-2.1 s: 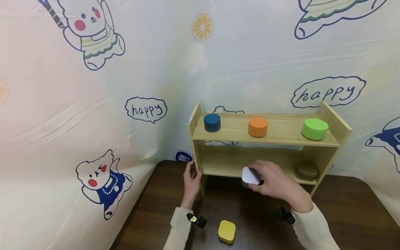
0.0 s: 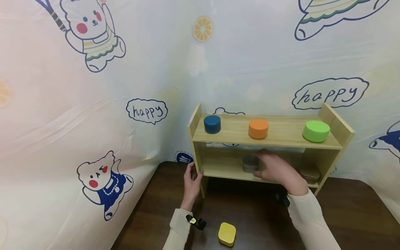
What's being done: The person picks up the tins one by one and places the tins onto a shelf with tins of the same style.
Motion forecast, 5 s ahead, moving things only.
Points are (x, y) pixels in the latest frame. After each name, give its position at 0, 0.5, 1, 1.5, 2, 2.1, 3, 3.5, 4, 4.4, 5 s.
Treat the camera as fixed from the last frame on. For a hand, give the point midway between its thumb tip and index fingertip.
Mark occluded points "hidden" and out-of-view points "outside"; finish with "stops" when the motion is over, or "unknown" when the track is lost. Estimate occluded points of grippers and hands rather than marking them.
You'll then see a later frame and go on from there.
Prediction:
right hand: (246, 164) (236, 202) (231, 223) (224, 230) (222, 237) (222, 237) (218, 237) stops

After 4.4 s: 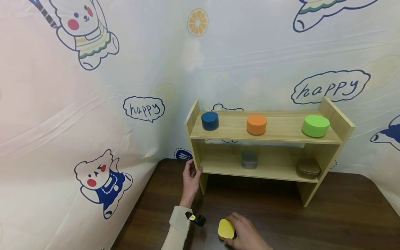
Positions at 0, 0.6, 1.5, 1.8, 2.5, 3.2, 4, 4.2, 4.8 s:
yellow square tin: (227, 230) (226, 230) (227, 228) (226, 228) (226, 225) (224, 219) (223, 208) (223, 205) (221, 193)
right hand: (218, 233) (217, 233) (217, 232) (217, 231) (217, 228) (216, 221) (216, 209) (216, 207) (213, 196)

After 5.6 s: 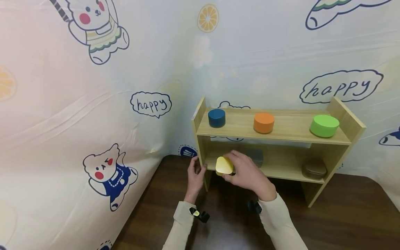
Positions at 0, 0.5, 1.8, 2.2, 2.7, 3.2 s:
yellow square tin: (224, 166) (221, 157) (217, 150) stops
right hand: (217, 167) (213, 159) (210, 150) (211, 149) (211, 153) (210, 153)

